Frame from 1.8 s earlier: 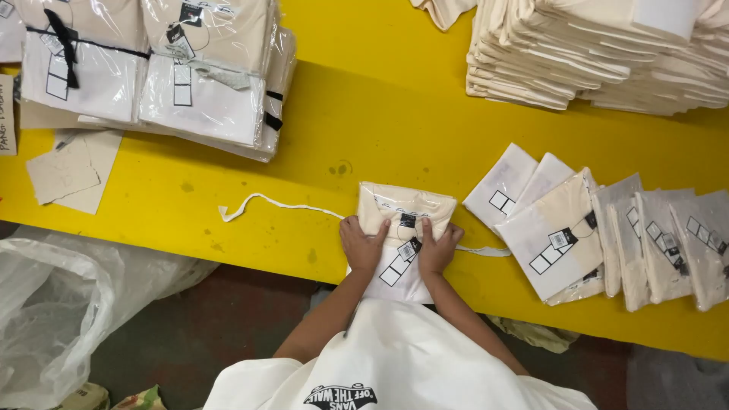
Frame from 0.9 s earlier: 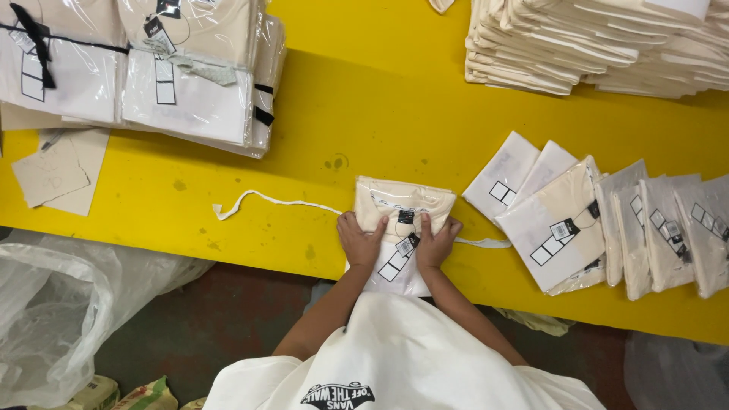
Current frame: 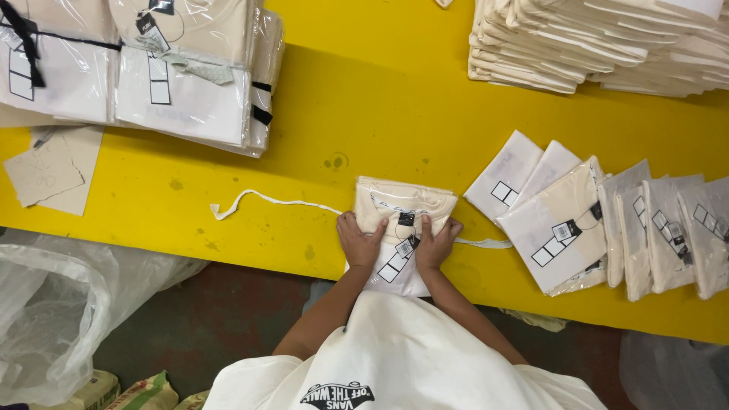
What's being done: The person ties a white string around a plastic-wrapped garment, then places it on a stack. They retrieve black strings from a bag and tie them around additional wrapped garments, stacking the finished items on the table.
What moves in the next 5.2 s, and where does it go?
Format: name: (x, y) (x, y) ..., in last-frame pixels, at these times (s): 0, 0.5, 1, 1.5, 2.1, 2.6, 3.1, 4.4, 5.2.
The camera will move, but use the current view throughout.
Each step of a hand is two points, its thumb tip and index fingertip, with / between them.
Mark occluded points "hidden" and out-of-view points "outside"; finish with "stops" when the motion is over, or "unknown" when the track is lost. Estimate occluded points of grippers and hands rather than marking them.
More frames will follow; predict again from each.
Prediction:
white fabric string: (298, 203) (298, 203) (298, 203) (298, 203) (298, 203) (298, 203) (298, 203) (301, 202) (334, 231)
left hand: (386, 220)/(358, 219) (387, 221)/(358, 220) (388, 221)/(357, 217) (346, 219)/(351, 220) (359, 223)/(360, 220) (364, 228)/(358, 228) (376, 213)/(349, 189) (347, 223)/(344, 219) (300, 222)/(294, 231)
right hand: (423, 214)/(439, 217) (423, 215)/(440, 216) (423, 214)/(442, 216) (467, 225)/(450, 222) (468, 231)/(452, 228) (453, 256)/(444, 245) (462, 282)/(459, 274) (455, 252)/(461, 230) (517, 280)/(509, 278)

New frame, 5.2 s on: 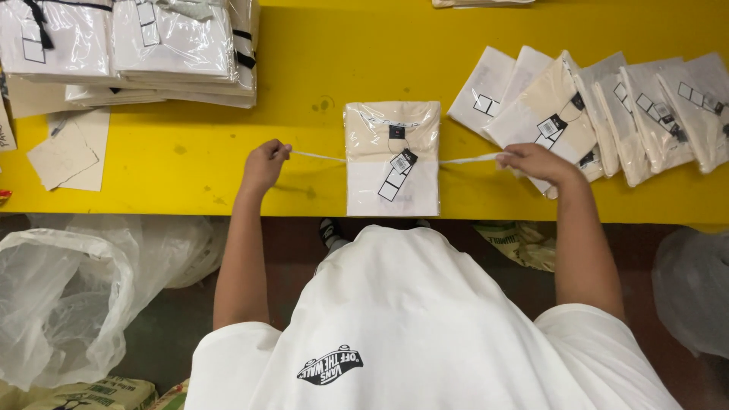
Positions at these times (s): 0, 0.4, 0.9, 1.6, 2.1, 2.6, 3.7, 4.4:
white fabric string: (325, 157) (321, 149) (398, 106) (411, 121) (399, 141) (395, 158) (398, 158) (413, 158)
left hand: (291, 148)/(287, 160) (278, 127)/(279, 137) (418, 101)/(416, 108) (402, 135)/(389, 137) (363, 140)/(362, 139) (353, 160)/(349, 144) (373, 159)/(369, 160) (392, 161)/(393, 157)
right hand: (504, 161)/(498, 166) (515, 100)/(509, 117) (396, 129)/(404, 147) (414, 115)/(394, 127) (457, 118)/(436, 117) (438, 160)/(451, 162) (442, 170)/(433, 163) (449, 156)/(447, 163)

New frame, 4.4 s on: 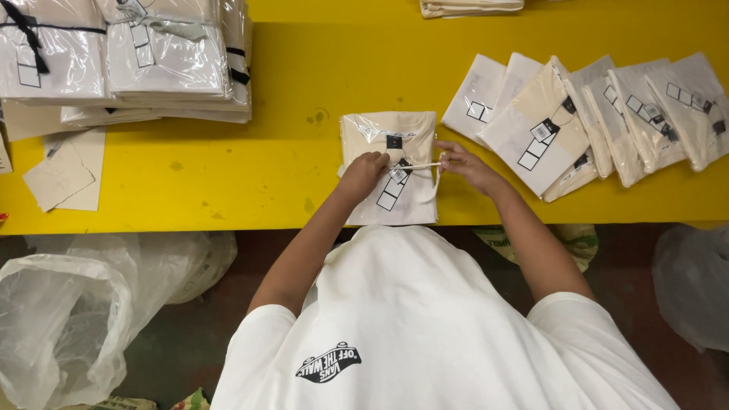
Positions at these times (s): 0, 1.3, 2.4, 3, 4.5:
white fabric string: (404, 167) (392, 174) (378, 176) (377, 176) (390, 166)
left hand: (384, 170)/(384, 166) (382, 181)/(378, 179) (381, 185)/(376, 185) (384, 186)/(377, 183) (378, 178)/(381, 168)
right hand: (440, 164)/(438, 171) (396, 179)/(410, 179) (375, 179)/(375, 176) (381, 182)/(374, 176) (386, 179)/(388, 179)

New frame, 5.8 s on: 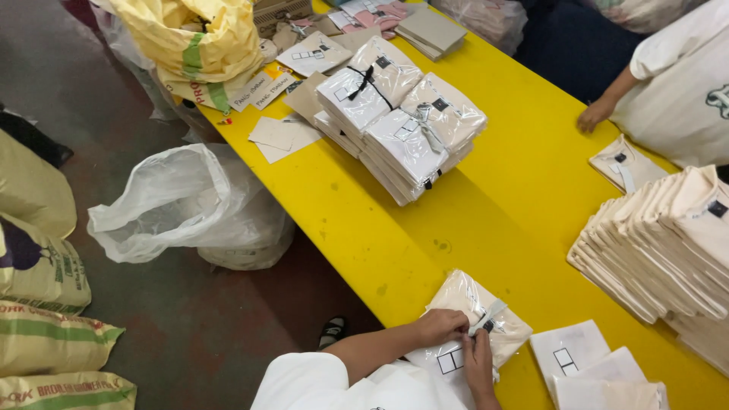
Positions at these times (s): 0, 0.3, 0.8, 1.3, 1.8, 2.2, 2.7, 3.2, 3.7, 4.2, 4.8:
stack of plastic-wrapped cream garments: (469, 336) (469, 336) (469, 336) (469, 336) (469, 336) (469, 336) (469, 336) (469, 336) (481, 321) (490, 307) (490, 307)
white fabric string: (476, 326) (479, 325) (476, 322) (471, 323) (468, 328) (464, 327) (459, 330) (461, 335) (465, 203) stops
left hand: (466, 337)/(465, 329) (466, 333)/(463, 329) (464, 336)/(465, 331) (451, 322)/(446, 320) (438, 313)/(437, 307) (460, 307)/(463, 311) (445, 304)/(442, 303) (436, 305)/(445, 302) (461, 302)/(449, 281) (447, 265)/(449, 261) (444, 274)/(452, 257)
right hand: (467, 334)/(469, 339) (470, 333)/(472, 340) (468, 335)/(468, 336) (462, 339)/(461, 335) (463, 338)/(466, 339) (474, 328)/(466, 331) (468, 333)/(467, 345) (464, 365)/(464, 376) (497, 332)/(515, 338) (478, 345)/(500, 325) (472, 341)/(494, 325)

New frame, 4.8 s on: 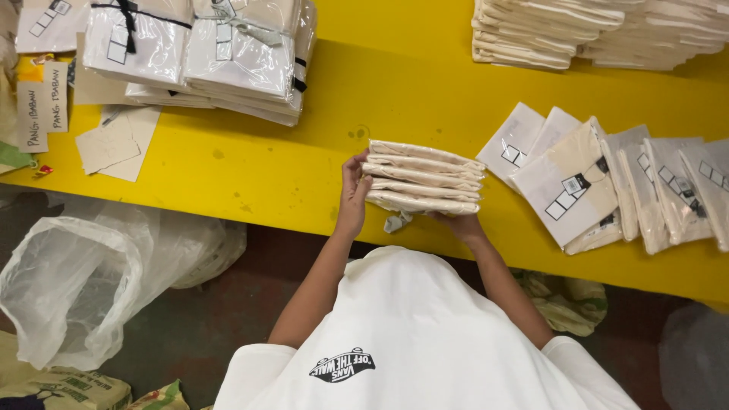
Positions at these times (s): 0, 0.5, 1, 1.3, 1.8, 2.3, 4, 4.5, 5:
stack of plastic-wrapped cream garments: (423, 180) (409, 141) (355, 78) (359, 80) (340, 73) stops
left hand: (368, 176)/(364, 154) (328, 163)/(335, 137) (270, 269)/(273, 265) (256, 267)/(260, 263) (239, 262)/(233, 260) (155, 273)/(140, 274) outside outside outside
right hand: (433, 206)/(444, 178) (440, 132)/(436, 127) (382, 74)/(378, 83) (413, 84)/(412, 83) (383, 199)/(384, 187) (373, 193)/(376, 183) unknown

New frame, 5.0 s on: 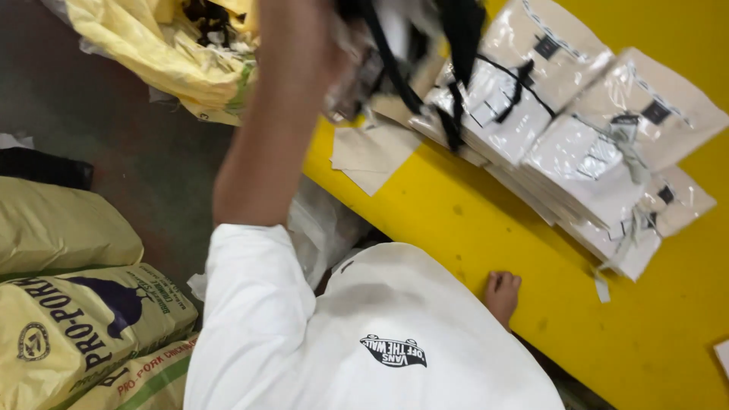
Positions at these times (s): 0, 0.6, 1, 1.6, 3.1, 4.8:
bunch of black and white strings: (404, 63) (434, 198) (445, 204) (442, 198) stops
yellow and red snack packet: (339, 45) (339, 45) (339, 45) (339, 59) (328, 173) (264, 237)
left hand: outside/(359, 1) (404, 184)/(393, 140) (406, 179)/(417, 161) (336, 90)/(309, 63) (346, 191)/(321, 179) unknown
right hand: (494, 272)/(498, 277) (481, 261)/(500, 247) (454, 236)/(461, 208) (449, 234)/(462, 210) (336, 173)/(326, 162) (270, 207)/(264, 221)

